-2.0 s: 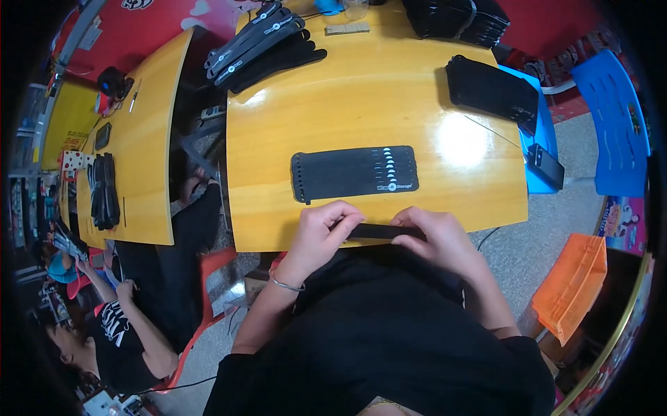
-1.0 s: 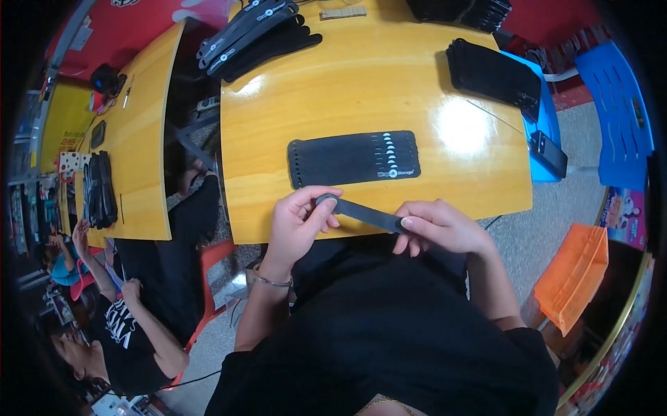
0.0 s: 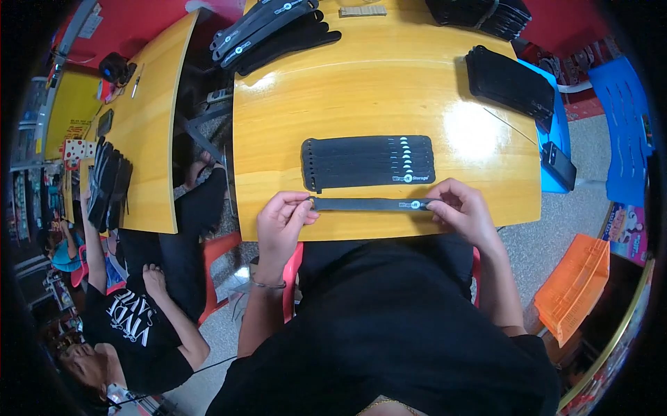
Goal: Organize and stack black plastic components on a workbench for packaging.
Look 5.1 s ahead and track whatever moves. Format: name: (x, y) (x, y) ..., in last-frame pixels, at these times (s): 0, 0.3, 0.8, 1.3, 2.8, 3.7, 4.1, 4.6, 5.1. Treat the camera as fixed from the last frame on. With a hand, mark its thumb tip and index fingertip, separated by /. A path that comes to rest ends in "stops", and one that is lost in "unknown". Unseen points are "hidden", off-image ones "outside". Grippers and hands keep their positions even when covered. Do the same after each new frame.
black strap with white logo: (372, 205) (372, 194) (372, 189) stops
left hand: (310, 201)/(310, 194) (310, 192)/(311, 187) (311, 188)/(309, 181) stops
right hand: (433, 200)/(431, 197) (436, 189)/(435, 188) (434, 185)/(442, 182) (434, 183)/(444, 179) (432, 177)/(447, 179) stops

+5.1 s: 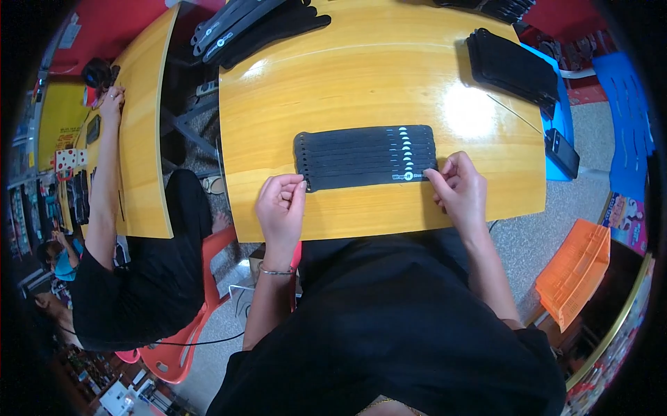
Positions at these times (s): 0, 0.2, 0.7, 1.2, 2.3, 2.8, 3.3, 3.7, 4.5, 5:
row of overlapping black straps: (365, 155) (365, 155) (365, 155) (365, 155) (365, 155) (373, 158) (364, 179) (350, 196) (429, 180) (446, 147)
left hand: (304, 181)/(301, 175) (304, 180)/(300, 176) (325, 170)/(320, 140) (360, 155)/(348, 118) (392, 163)/(388, 120) (391, 154)/(368, 110) (373, 160)/(338, 113) (323, 149)/(310, 120) (348, 132)/(350, 158) (372, 102)/(365, 122)
right hand: (430, 169)/(448, 173) (430, 169)/(448, 171) (421, 162)/(425, 141) (355, 170)/(372, 119) (413, 124)/(434, 102) (411, 120)/(427, 124) (393, 152)/(417, 151) (388, 186)/(414, 188) (493, 148)/(487, 152) (496, 132)/(494, 132)

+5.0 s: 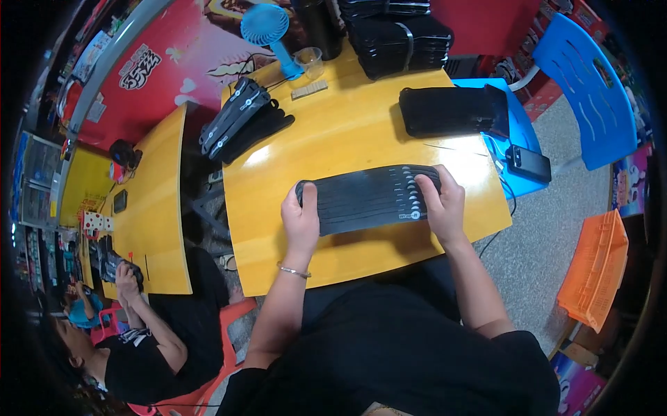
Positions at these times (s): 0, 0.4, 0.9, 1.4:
row of overlapping black straps: (368, 199) (393, 196) (444, 118) (445, 103)
left hand: (316, 180)/(319, 195) (353, 183)/(353, 186) (397, 103)/(403, 108) (408, 90)/(406, 95)
right hand: (421, 174)/(422, 175) (446, 175)/(446, 177) (493, 105)/(491, 106) (489, 90)/(490, 92)

